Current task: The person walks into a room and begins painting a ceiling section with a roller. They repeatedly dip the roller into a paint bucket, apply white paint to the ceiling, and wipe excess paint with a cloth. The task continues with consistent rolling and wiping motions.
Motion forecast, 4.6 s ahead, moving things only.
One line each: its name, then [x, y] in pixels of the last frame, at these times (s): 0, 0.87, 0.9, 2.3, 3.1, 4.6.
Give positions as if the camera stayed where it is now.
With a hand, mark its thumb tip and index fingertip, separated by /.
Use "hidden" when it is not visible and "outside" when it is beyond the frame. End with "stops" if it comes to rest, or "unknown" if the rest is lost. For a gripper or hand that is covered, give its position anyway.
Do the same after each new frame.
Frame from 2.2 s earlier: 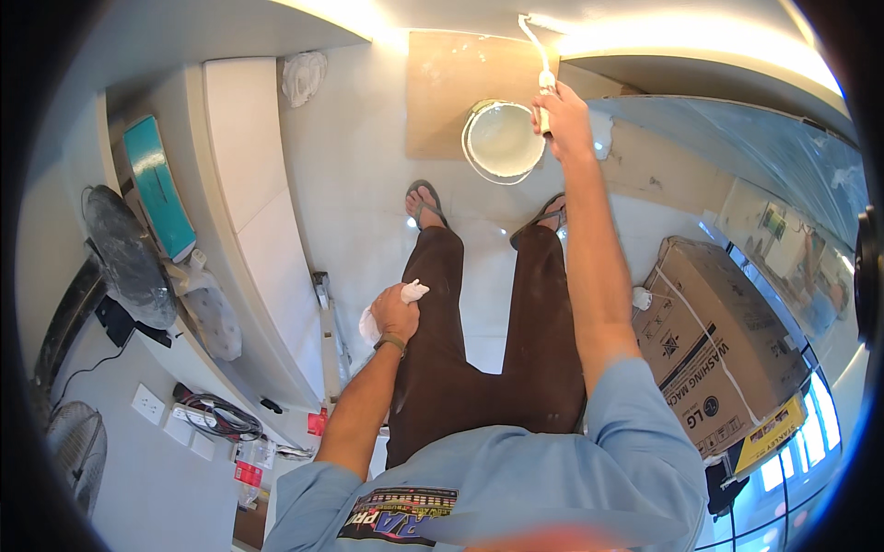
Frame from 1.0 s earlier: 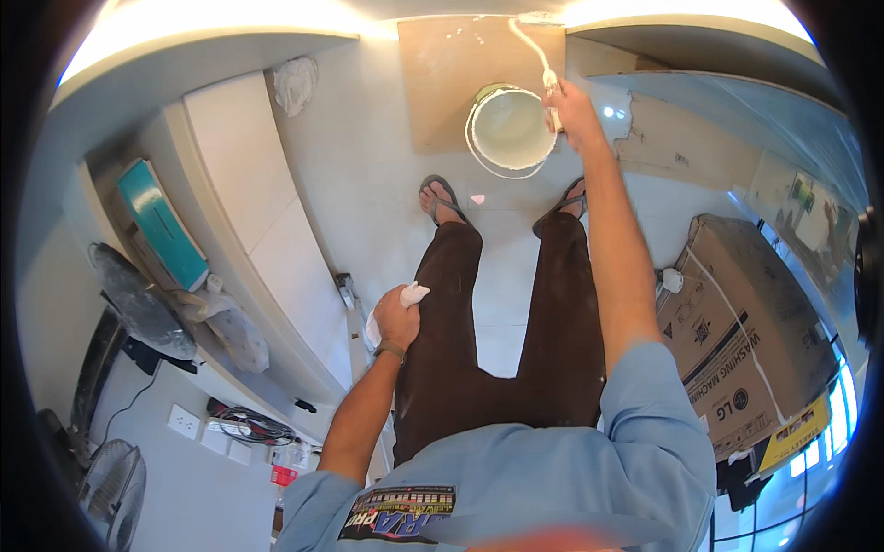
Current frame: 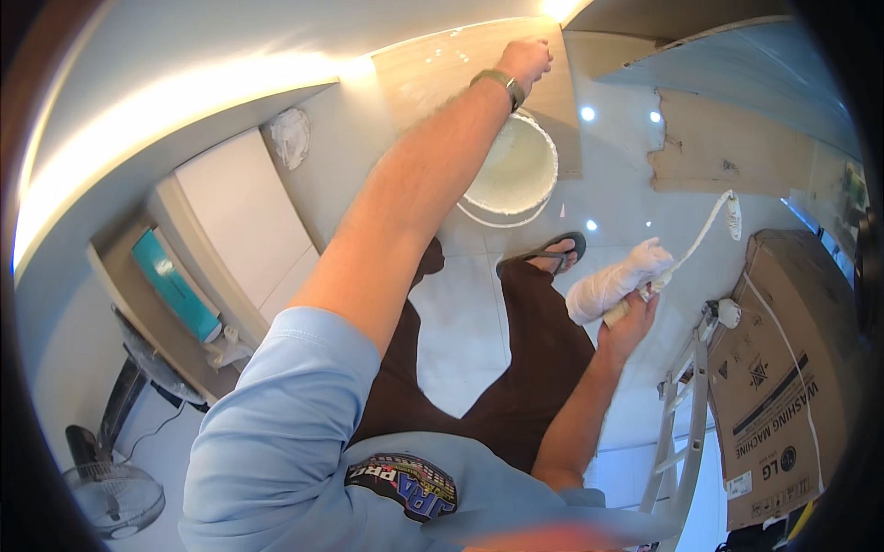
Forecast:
small white paint roller: [670, 273] [775, 257] [778, 256] [819, 258] hidden [778, 258]
white wiping cloth: [617, 282] [710, 280] [712, 279] [747, 273] hidden [744, 217]
left hand: [550, 48]/[554, 49] [567, 25]/[576, 27] [568, 24]/[577, 26] [558, 6]/[559, 4] outside [619, 86]/[600, 89]
right hand: [634, 288]/[643, 269] [721, 298]/[731, 281] [725, 297]/[733, 280] [760, 308]/[765, 281] unknown

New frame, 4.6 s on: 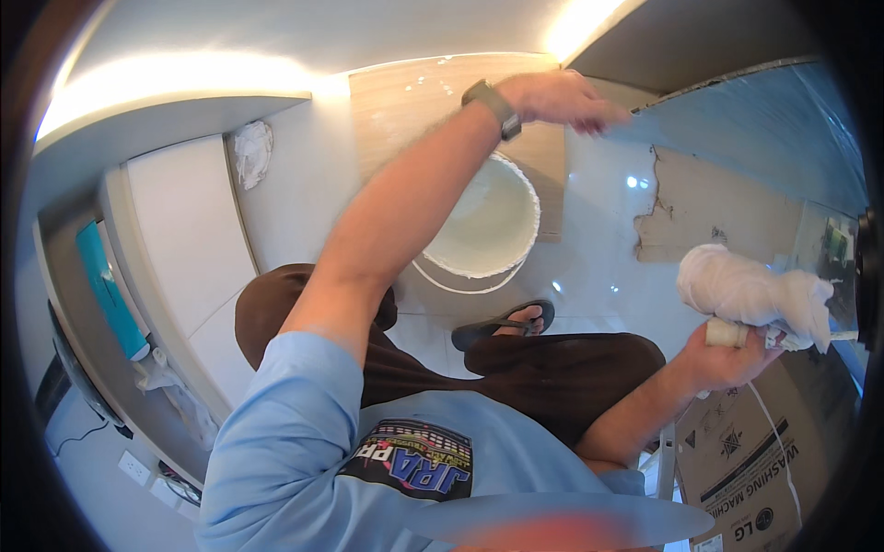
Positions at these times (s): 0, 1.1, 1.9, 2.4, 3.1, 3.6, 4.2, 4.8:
small white paint roller: [787, 339] [792, 349] [793, 332] [796, 326] [645, 270] [572, 157] [536, 104] [542, 104]
white wiping cloth: [753, 294] [540, 94] [559, 90] [508, 112] [366, 123] [272, 234] [268, 249] [275, 249]
left hand: [624, 134]/[600, 138] [545, 61]/[536, 58] [568, 57]/[569, 50] [528, 80]/[524, 87] [395, 76]/[385, 74] [261, 186]/[273, 172] [261, 205]/[269, 198] [269, 203]/[277, 191]
right hand: [760, 317]/[802, 299] [751, 336]/[774, 312] [744, 329]/[766, 299] [749, 318]/[774, 292] [599, 312]/[628, 281] [569, 202]/[549, 192] [534, 126]/[530, 144] [542, 108]/[536, 119]

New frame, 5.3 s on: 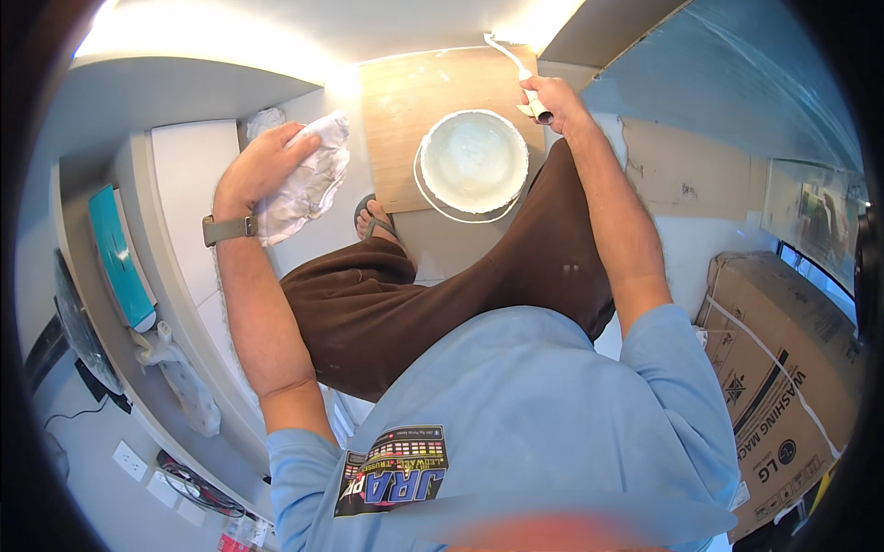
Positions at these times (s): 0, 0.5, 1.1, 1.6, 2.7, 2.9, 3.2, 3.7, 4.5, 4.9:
small white paint roller: [524, 73] [525, 73] [517, 72] [542, 93] [694, 317] [702, 331] [717, 306] [724, 303] [721, 299] [722, 288]
white wiping cloth: [309, 182] [310, 181] [314, 182] [323, 170] [498, 86] [507, 84] [508, 85] [529, 80] [536, 74] [543, 68]
left hand: [315, 138]/[310, 144] [316, 140]/[313, 144] [321, 138]/[318, 138] [331, 126]/[326, 121] [514, 56]/[509, 54] [523, 55]/[517, 53] [522, 56]/[514, 53] [529, 50]/[527, 50] [528, 50]/[533, 49] [535, 40]/[543, 40]
right hand: [523, 79]/[520, 90] [519, 85]/[516, 95] [515, 81]/[513, 92] [544, 109]/[541, 123] [654, 353]/[655, 313] [656, 361]/[662, 323] [677, 342]/[682, 305] [681, 338]/[686, 301] [678, 338]/[686, 297] [682, 330]/[688, 290]

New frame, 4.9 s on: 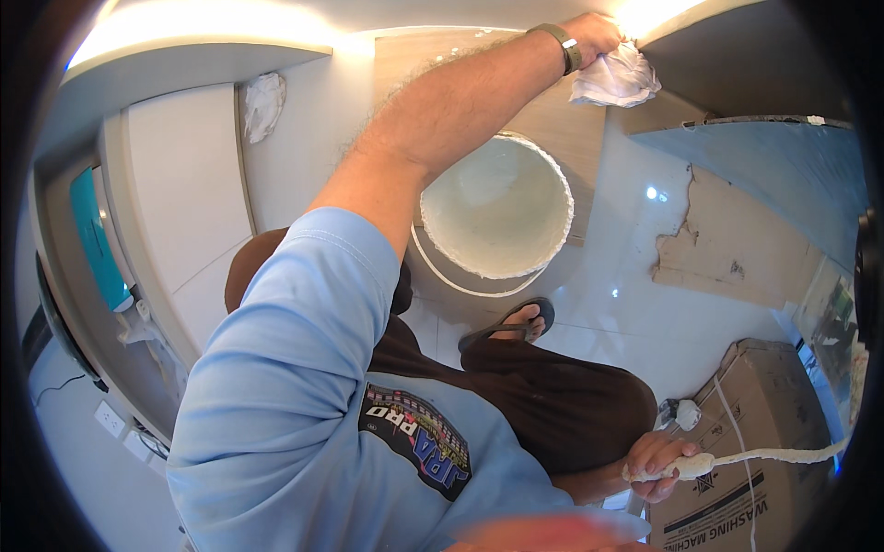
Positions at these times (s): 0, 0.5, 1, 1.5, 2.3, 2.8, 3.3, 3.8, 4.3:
small white paint roller: [724, 460] [733, 437] [738, 433] [730, 444] [726, 449] [718, 459] [715, 459] [722, 444] [719, 452]
white wiping cloth: [616, 79] [577, 93] [551, 115] [556, 113] [569, 111] [593, 108] [610, 94] [586, 104] [582, 103]
left hand: [614, 42]/[624, 44] [597, 56]/[596, 66] [575, 94]/[565, 84] [591, 70]/[576, 60] [602, 60]/[589, 54] [611, 63]/[602, 64] [631, 45]/[630, 39] [610, 56]/[607, 47] [601, 59]/[597, 59]
right hand: [663, 483]/[691, 444] [676, 466]/[700, 424] [678, 465]/[701, 422] [670, 470]/[691, 433] [665, 476]/[689, 436] [656, 483]/[680, 445] [653, 482]/[677, 447] [661, 474]/[685, 434] [659, 478]/[683, 439]

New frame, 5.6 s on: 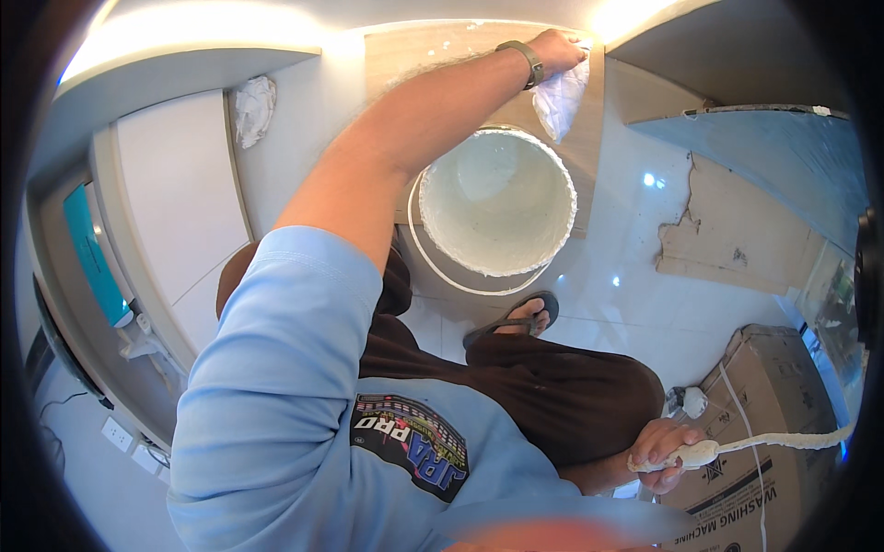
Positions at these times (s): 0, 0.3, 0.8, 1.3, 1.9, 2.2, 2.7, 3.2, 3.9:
small white paint roller: [727, 447] [722, 454] [721, 454] [718, 455] [726, 445] [730, 449] [634, 239] [651, 165] [643, 145]
white wiping cloth: [559, 97] [582, 92] [580, 95] [591, 88] [605, 83] [539, 77] [345, 203] [376, 235] [217, 268]
left hand: [584, 54]/[580, 46] [602, 52]/[590, 50] [604, 46]/[591, 50] [604, 45]/[595, 47] [617, 39]/[616, 37] [578, 28]/[582, 16] [430, 157]/[391, 165] [431, 200]/[428, 198] [199, 181]/[213, 166]
right hand: [666, 472]/[690, 435] [661, 475]/[685, 442] [662, 476]/[686, 440] [656, 482]/[682, 443] [665, 473]/[689, 434] [665, 463]/[696, 427] [621, 321]/[611, 271] [649, 285]/[612, 215] [658, 210]/[609, 177]

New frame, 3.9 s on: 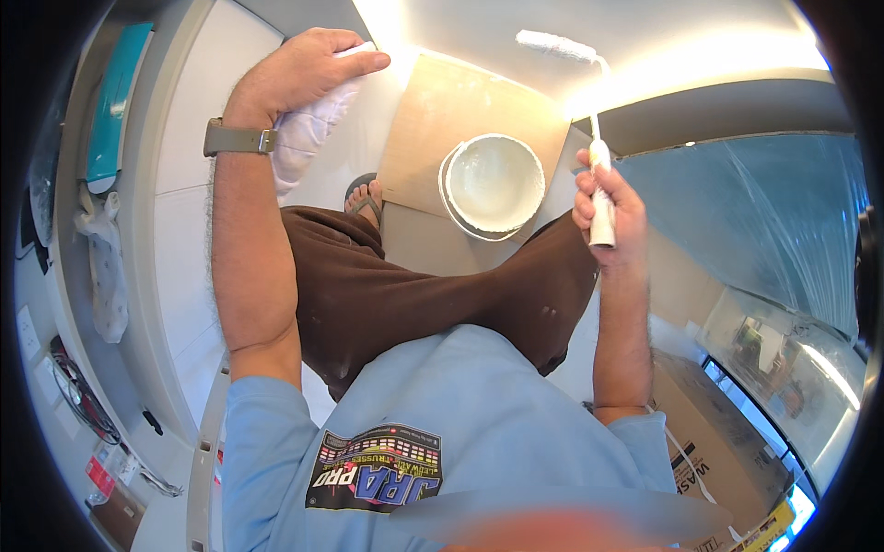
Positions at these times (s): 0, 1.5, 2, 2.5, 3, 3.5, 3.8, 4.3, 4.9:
small white paint roller: [598, 142] [661, 89] [719, 2] [606, 106] [632, 110] [629, 121] [648, 108] [580, 142] [561, 134]
white wiping cloth: [315, 131] [308, 111] [306, 107] [315, 102] [312, 102] [313, 100] [310, 102] [307, 108] [300, 113]
left hand: [383, 62]/[358, 66] [366, 63]/[348, 63] [362, 61]/[343, 64] [369, 62]/[352, 66] [370, 59]/[353, 64] [367, 60]/[346, 70] [365, 59]/[347, 71] [367, 60]/[350, 70] [360, 63]/[343, 76]
right hand: [602, 167]/[580, 156] [664, 131]/[631, 89] [691, 38]/[674, 9] [582, 130]/[584, 107] [617, 131]/[615, 111] [617, 140]/[613, 122] [627, 136]/[626, 114] [571, 163]/[563, 160] [557, 139]/[552, 149]

